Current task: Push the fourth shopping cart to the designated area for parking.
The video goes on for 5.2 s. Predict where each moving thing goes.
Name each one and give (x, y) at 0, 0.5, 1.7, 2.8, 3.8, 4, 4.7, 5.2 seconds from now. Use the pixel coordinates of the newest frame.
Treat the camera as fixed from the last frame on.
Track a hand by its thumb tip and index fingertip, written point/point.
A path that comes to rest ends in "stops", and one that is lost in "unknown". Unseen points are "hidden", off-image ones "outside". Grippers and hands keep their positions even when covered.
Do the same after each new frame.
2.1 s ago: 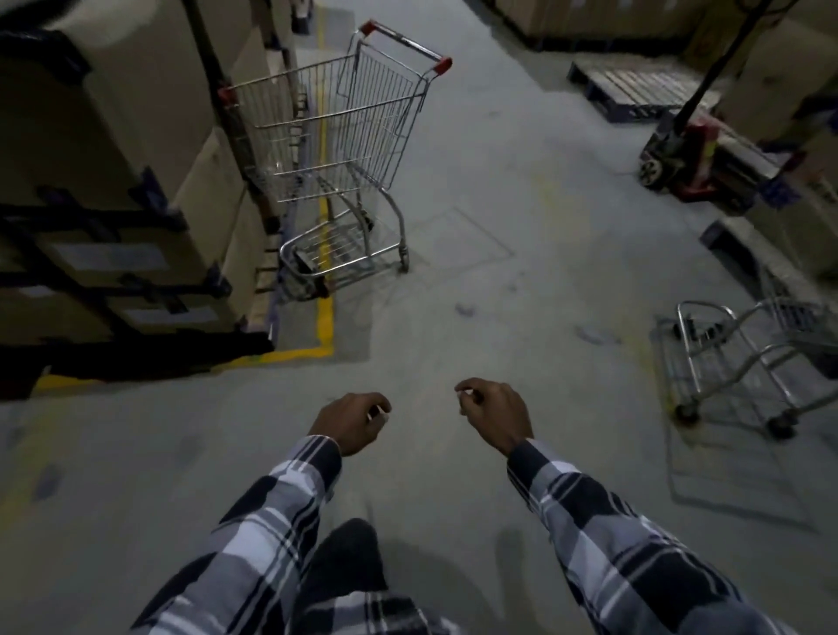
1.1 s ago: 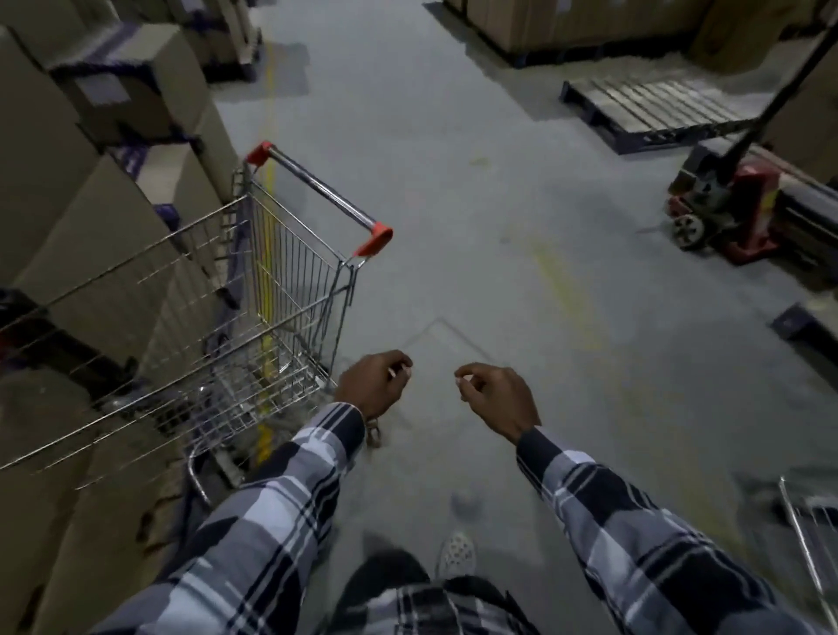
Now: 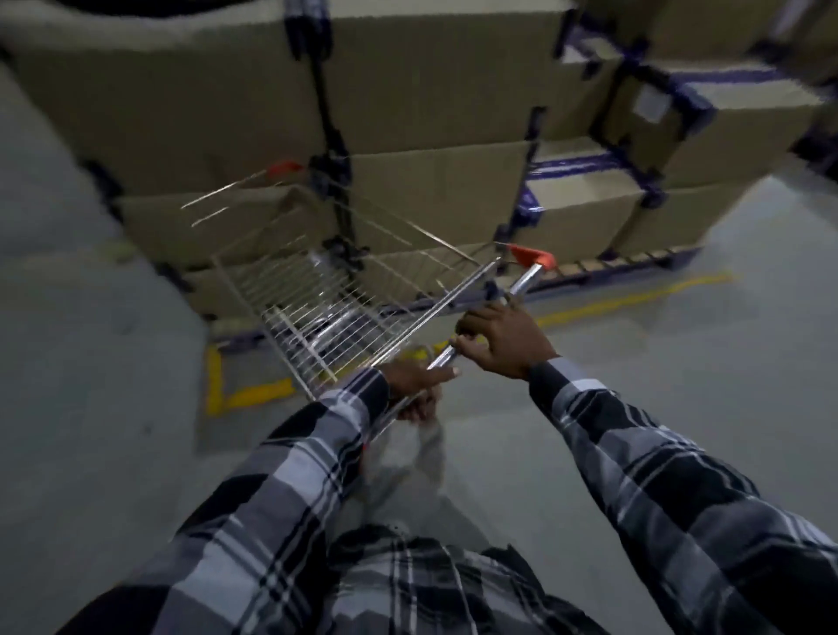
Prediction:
wire shopping cart with red handle ends: (347, 295) (325, 343) outside outside outside outside outside outside
left hand: (462, 372)/(439, 395) (441, 487)/(385, 510) outside outside outside outside outside outside
right hand: (457, 337)/(468, 338) (466, 459)/(487, 425) outside/(162, 594) outside outside outside outside outside

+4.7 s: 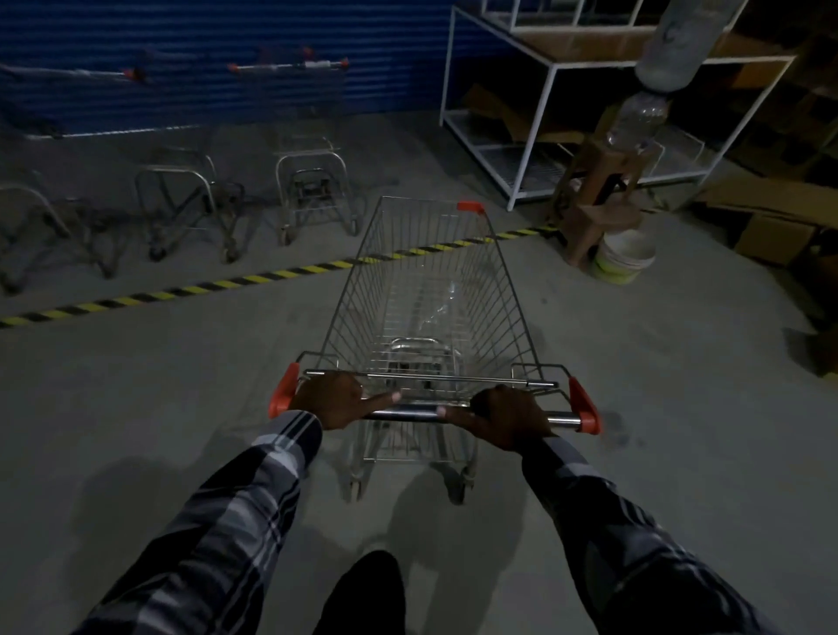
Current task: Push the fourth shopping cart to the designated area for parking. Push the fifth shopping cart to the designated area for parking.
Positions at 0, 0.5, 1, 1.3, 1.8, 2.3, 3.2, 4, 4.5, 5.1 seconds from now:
wire shopping cart with red handle ends: (426, 312) (425, 139) (429, 71) (420, 52) (402, 28) (391, 9) (380, 14) hidden hidden hidden
left hand: (400, 395)/(346, 422) (416, 207)/(383, 227) (420, 128)/(401, 149) (417, 101)/(399, 125) (402, 67)/(389, 87) (390, 50)/(384, 63) (319, 61)/(312, 68) (232, 272)/(241, 285) (136, 543)/(155, 552) outside
right hand: (444, 414)/(493, 427) (447, 216)/(479, 233) (444, 133)/(470, 143) (437, 108)/(459, 120) (420, 73)/(431, 87) (405, 49)/(415, 62) (323, 56)/(327, 61) (200, 253)/(204, 258) (69, 531)/(76, 534) outside

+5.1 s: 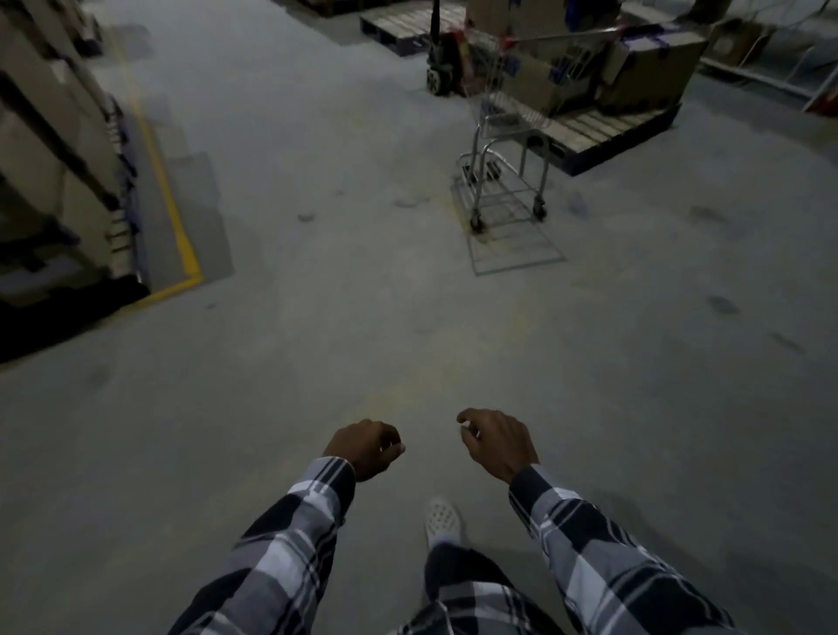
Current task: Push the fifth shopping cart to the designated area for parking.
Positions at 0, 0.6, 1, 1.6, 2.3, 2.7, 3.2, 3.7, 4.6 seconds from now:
wire shopping cart with red handle ends: (517, 118) (517, 118) (517, 118) (517, 118) (526, 6) (544, 3) (559, 8) (550, 26) (458, 89)
left hand: (402, 440)/(396, 446) (390, 179)/(390, 186) (421, 88)/(421, 96) (494, 35)/(496, 35) (539, 35)/(525, 57) (550, 35)/(530, 55) (567, 43)/(549, 61) (578, 63)/(559, 88) (515, 116)/(516, 156)
right hand: (465, 423)/(460, 414) (425, 172)/(421, 172) (445, 83)/(444, 83) (513, 40)/(513, 41) (552, 25)/(565, 40) (558, 27)/(571, 46) (575, 36)/(587, 50) (580, 55)/(589, 60) (506, 110)/(495, 116)

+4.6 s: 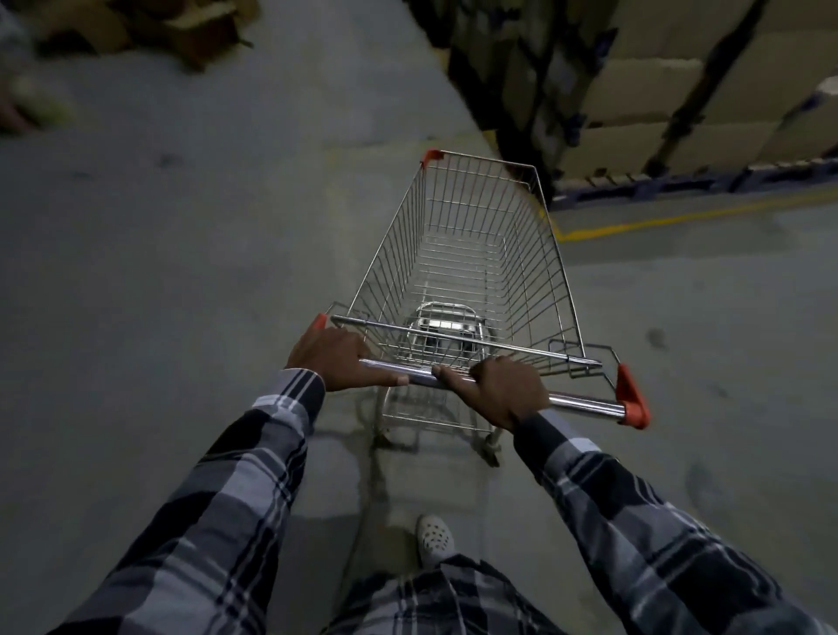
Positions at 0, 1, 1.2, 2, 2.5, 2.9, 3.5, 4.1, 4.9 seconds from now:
wire shopping cart with red handle ends: (461, 272) (144, 139) (87, 119) outside outside outside outside outside outside
left hand: (408, 375)/(352, 373) (143, 172)/(113, 208) (99, 147)/(69, 179) outside outside outside outside outside outside
right hand: (437, 372)/(490, 396) (161, 160)/(212, 166) (112, 132)/(164, 145) outside outside outside outside outside outside

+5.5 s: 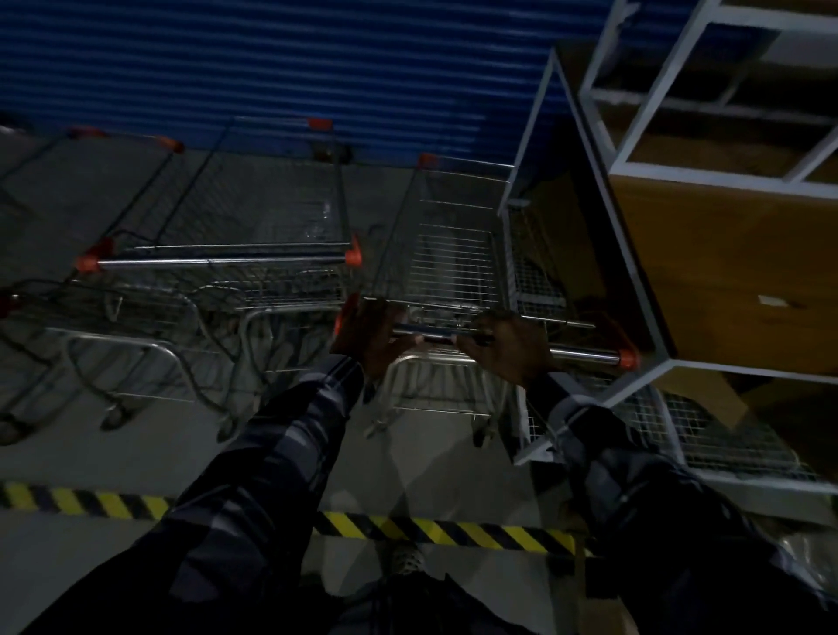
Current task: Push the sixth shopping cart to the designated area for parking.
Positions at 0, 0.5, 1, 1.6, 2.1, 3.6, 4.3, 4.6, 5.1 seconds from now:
wire shopping cart with red handle ends: (456, 275) (399, 347) hidden hidden hidden hidden hidden hidden hidden
left hand: (421, 335)/(399, 321) (167, 428)/(163, 430) outside outside outside outside outside outside outside
right hand: (456, 338)/(475, 335) (184, 408)/(205, 405) outside outside outside outside outside outside outside

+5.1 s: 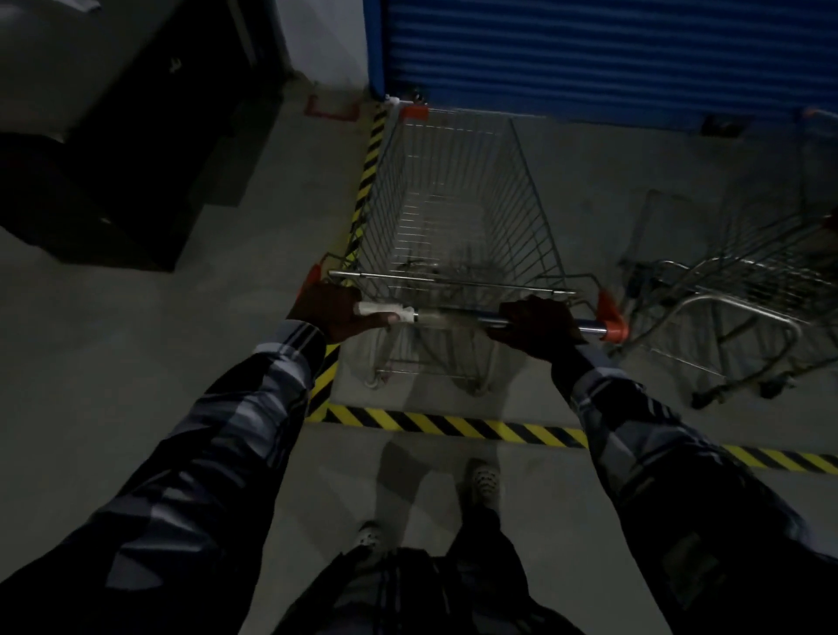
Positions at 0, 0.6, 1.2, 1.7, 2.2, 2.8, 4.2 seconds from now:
wire shopping cart with white-labelled handle: (448, 233) (389, 267) (419, 206) (411, 170) (413, 192) (392, 229) (411, 244)
left hand: (397, 316)/(361, 325) (281, 416)/(237, 402) (344, 255)/(333, 255) (352, 188)/(326, 198) (322, 225)/(299, 228) (278, 303)/(251, 309) (297, 332)/(293, 328)
right hand: (488, 328)/(505, 318) (405, 413)/(431, 403) (435, 268)/(454, 265) (431, 197)/(446, 195) (413, 239)/(431, 237) (388, 315)/(408, 297) (412, 350)/(431, 339)

